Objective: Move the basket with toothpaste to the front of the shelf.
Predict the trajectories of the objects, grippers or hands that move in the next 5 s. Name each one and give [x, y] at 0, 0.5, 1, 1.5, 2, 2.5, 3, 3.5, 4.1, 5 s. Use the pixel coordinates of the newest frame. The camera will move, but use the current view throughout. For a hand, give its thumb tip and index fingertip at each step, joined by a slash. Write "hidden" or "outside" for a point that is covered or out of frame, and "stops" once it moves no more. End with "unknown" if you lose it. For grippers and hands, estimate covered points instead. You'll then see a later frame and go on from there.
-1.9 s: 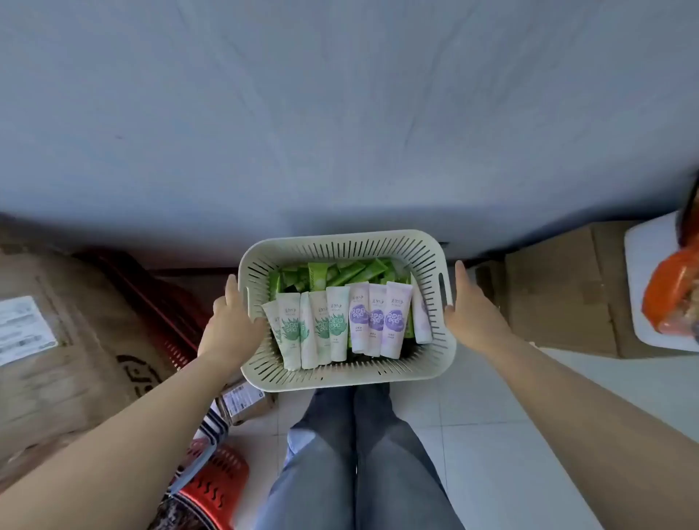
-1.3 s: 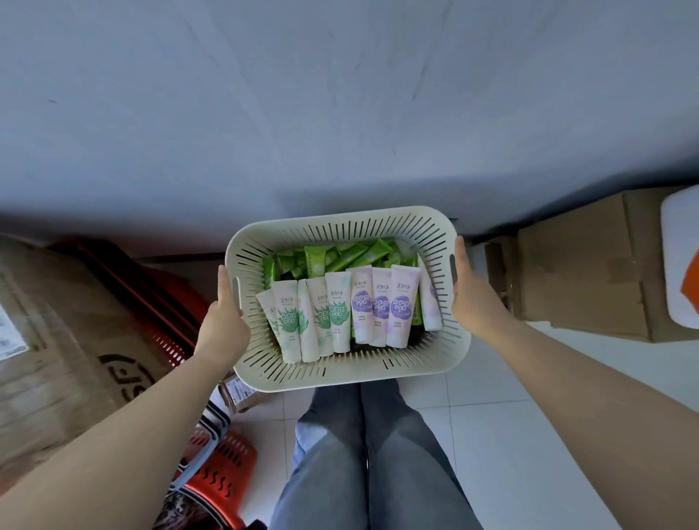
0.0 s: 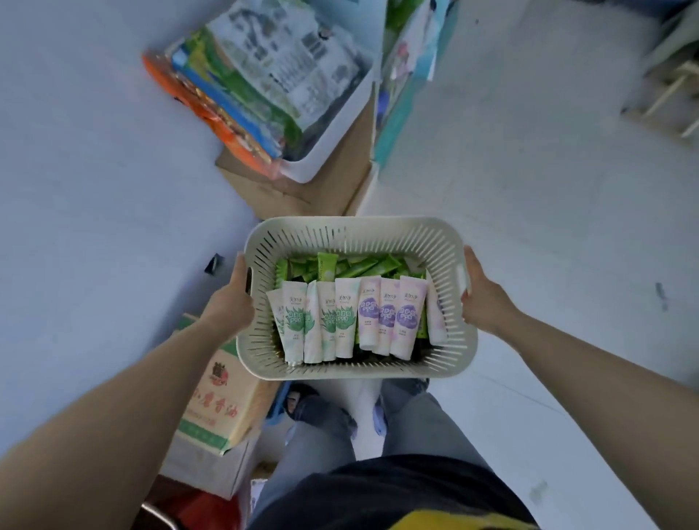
cream slotted plastic basket: [357, 297] [525, 251] [613, 182] [687, 102] outside outside outside outside outside outside
left hand: [245, 311]/[241, 250] [431, 207]/[447, 160] [541, 111]/[569, 73] [627, 23]/outside outside outside outside outside outside outside
right hand: [462, 307]/[467, 245] [655, 301]/[684, 247] outside outside outside outside outside outside outside outside

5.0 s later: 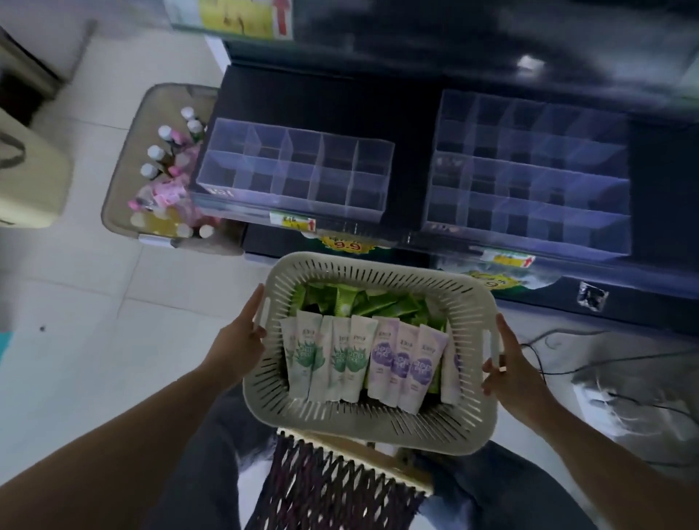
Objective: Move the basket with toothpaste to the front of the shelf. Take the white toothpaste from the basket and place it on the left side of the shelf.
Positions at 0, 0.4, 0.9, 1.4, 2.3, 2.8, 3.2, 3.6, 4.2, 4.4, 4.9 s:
cream slotted plastic basket: [371, 353] [361, 332] [363, 328] [364, 328] [358, 353] [358, 335] stops
white toothpaste tube with green print: [304, 355] [304, 355] [304, 355] [304, 355] [304, 355] [304, 355] [308, 331] [309, 331] [309, 332] [302, 326] [256, 282]
white toothpaste tube with green print: [321, 358] [321, 358] [321, 358] [321, 358] [321, 358] [321, 358] [322, 333] [325, 333] [332, 331] [330, 325] [302, 276]
left hand: [262, 332]/[260, 282] [271, 317]/[272, 274] [276, 301]/[282, 266] [275, 300]/[293, 279] [284, 314]/[289, 296] [305, 297]/[305, 292] [314, 295]/[312, 287] [313, 304]/[311, 291] [311, 315]/[312, 306] [301, 306]/[302, 302] [245, 250]/[248, 243]
right hand: [483, 380]/[494, 313] [458, 348]/[463, 299] [450, 336]/[455, 294] [449, 337]/[454, 296] [439, 344]/[439, 318] [345, 305]/[348, 305] [321, 297]/[331, 305] [331, 302]/[337, 311] [340, 312]/[340, 310] [338, 306]/[335, 305] [309, 247]/[302, 248]

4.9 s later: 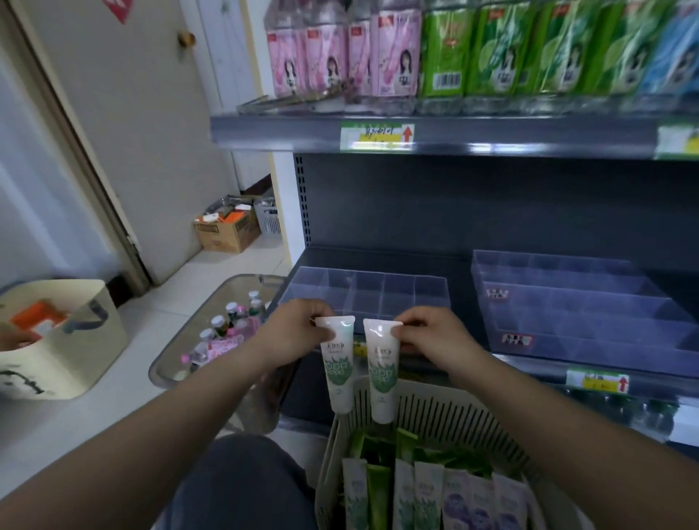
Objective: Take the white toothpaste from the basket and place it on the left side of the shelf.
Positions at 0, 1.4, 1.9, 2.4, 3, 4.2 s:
white toothpaste tube with green print: [339, 364] [303, 266] [304, 267] [302, 264] stops
white toothpaste tube with green print: [382, 370] [330, 264] stops
white toothpaste tube with green print: [355, 492] [355, 492] [355, 492] [355, 492] [355, 492] [360, 517]
white toothpaste tube with green print: [428, 497] [428, 497] [428, 497] [428, 497] [428, 497] [425, 516]
left hand: [331, 331]/[334, 327] [294, 239]/[301, 240] [297, 239]/[305, 229] [336, 250]/[328, 213] [398, 335]/[387, 280] [362, 470]/[360, 468]
right hand: [393, 330]/[388, 327] [339, 242]/[334, 241] [336, 244]/[335, 235] [347, 260]/[347, 219] [409, 337]/[411, 279] [419, 488]/[424, 458]

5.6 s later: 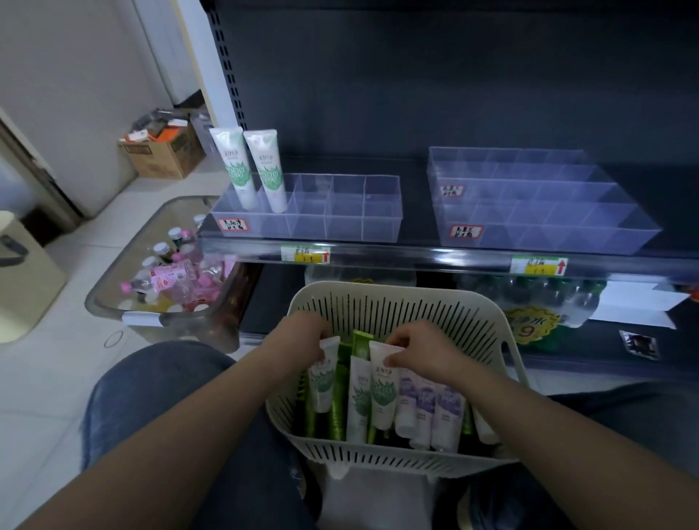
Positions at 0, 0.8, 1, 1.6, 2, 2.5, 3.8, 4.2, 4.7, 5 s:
white toothpaste tube with green print: [322, 374] [317, 213] [310, 173] [305, 131] [312, 158] [312, 165] stops
white toothpaste tube with green print: [383, 385] [356, 214] [349, 175] [345, 121] [343, 159] [342, 166] stops
white toothpaste tube with purple print: [406, 401] [406, 401] [406, 401] [406, 401] [406, 401] [406, 401] [406, 401] [406, 401] [406, 401] [409, 384]
white toothpaste tube with purple print: [425, 409] [425, 409] [425, 409] [425, 409] [425, 409] [425, 409] [425, 409] [425, 409] [425, 409] [430, 377]
left hand: [322, 350]/[325, 341] [310, 184]/[313, 179] [305, 141]/[312, 137] [293, 104]/[300, 97] [298, 136]/[308, 127] [299, 142]/[313, 127] [393, 253]/[378, 192] [403, 321]/[393, 276] [405, 368]/[399, 348] [410, 374]/[397, 366]
right hand: [381, 361]/[379, 349] [356, 185]/[352, 179] [347, 144]/[344, 138] [350, 97]/[345, 87] [349, 134]/[341, 130] [345, 140]/[343, 128] [414, 269]/[421, 205] [426, 338]/[428, 290] [422, 377]/[423, 360] [419, 390]/[419, 376]

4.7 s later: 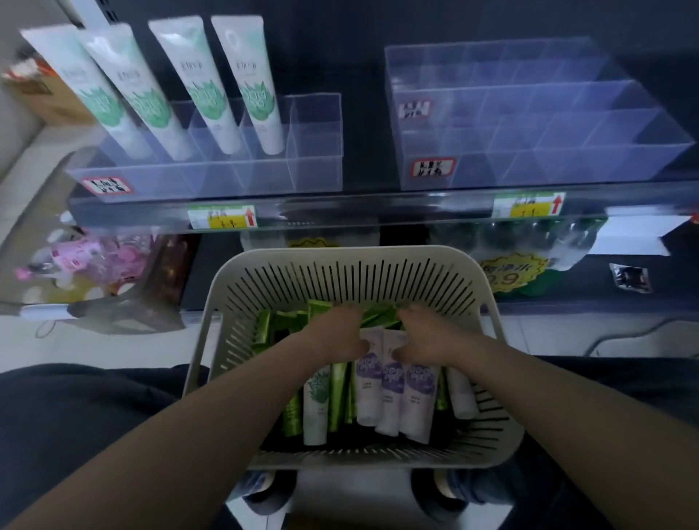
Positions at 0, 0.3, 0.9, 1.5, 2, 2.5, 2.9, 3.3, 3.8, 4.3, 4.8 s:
white toothpaste tube with purple print: [369, 376] [369, 374] [363, 377] [324, 360] [220, 293] [39, 164] outside [44, 106] [65, 118] [75, 123] [75, 123]
white toothpaste tube with purple print: [392, 381] [391, 376] [386, 380] [369, 389] [274, 304] [87, 149] [57, 46] [115, 107] [127, 120] [134, 120] [134, 120]
left hand: [368, 343]/[361, 318] [375, 347]/[360, 338] [369, 348]/[362, 328] [331, 334]/[328, 315] [229, 258]/[231, 242] [29, 109]/[47, 96] outside [19, 65]/[27, 47] [37, 71]/[48, 45] [39, 45]/outside [161, 100]/[102, 8]
right hand: [388, 353]/[389, 330] [386, 364]/[387, 345] [382, 369]/[385, 341] [363, 359]/[362, 335] [284, 276]/[281, 249] [121, 135]/[107, 101] [71, 25]/outside [108, 77]/[103, 59] [110, 80]/[101, 65] [120, 102]/[92, 12] [215, 157]/[172, 40]

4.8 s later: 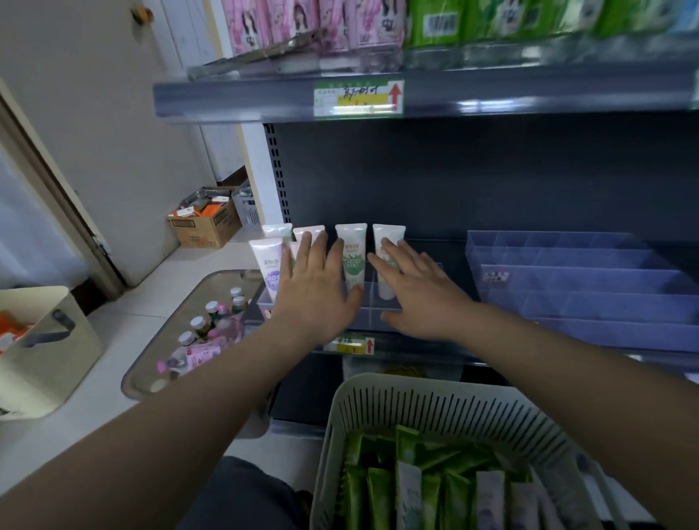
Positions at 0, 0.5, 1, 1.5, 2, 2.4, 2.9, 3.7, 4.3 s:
white toothpaste tube with purple print: [489, 502] [489, 502] [489, 502] outside outside outside [468, 508] [377, 346] [351, 256]
white toothpaste tube with purple print: [523, 507] [523, 507] [523, 507] outside outside outside [519, 517] [429, 358] [388, 256]
left hand: [358, 279]/[337, 232] [434, 367]/[412, 311] [480, 463]/[462, 406] [505, 496]/[494, 465] [504, 501]/[490, 486] [494, 505]/[477, 484] [467, 478]/[462, 464] [367, 301]/[377, 303] [339, 212]/[348, 216]
right hand: [378, 311]/[368, 247] [466, 395]/[455, 320] [510, 473]/[501, 438] [516, 489]/[513, 481] [507, 486]/[507, 482] [513, 506]/[510, 489] [509, 483]/[505, 463] [424, 326]/[418, 316] [396, 227]/[388, 219]

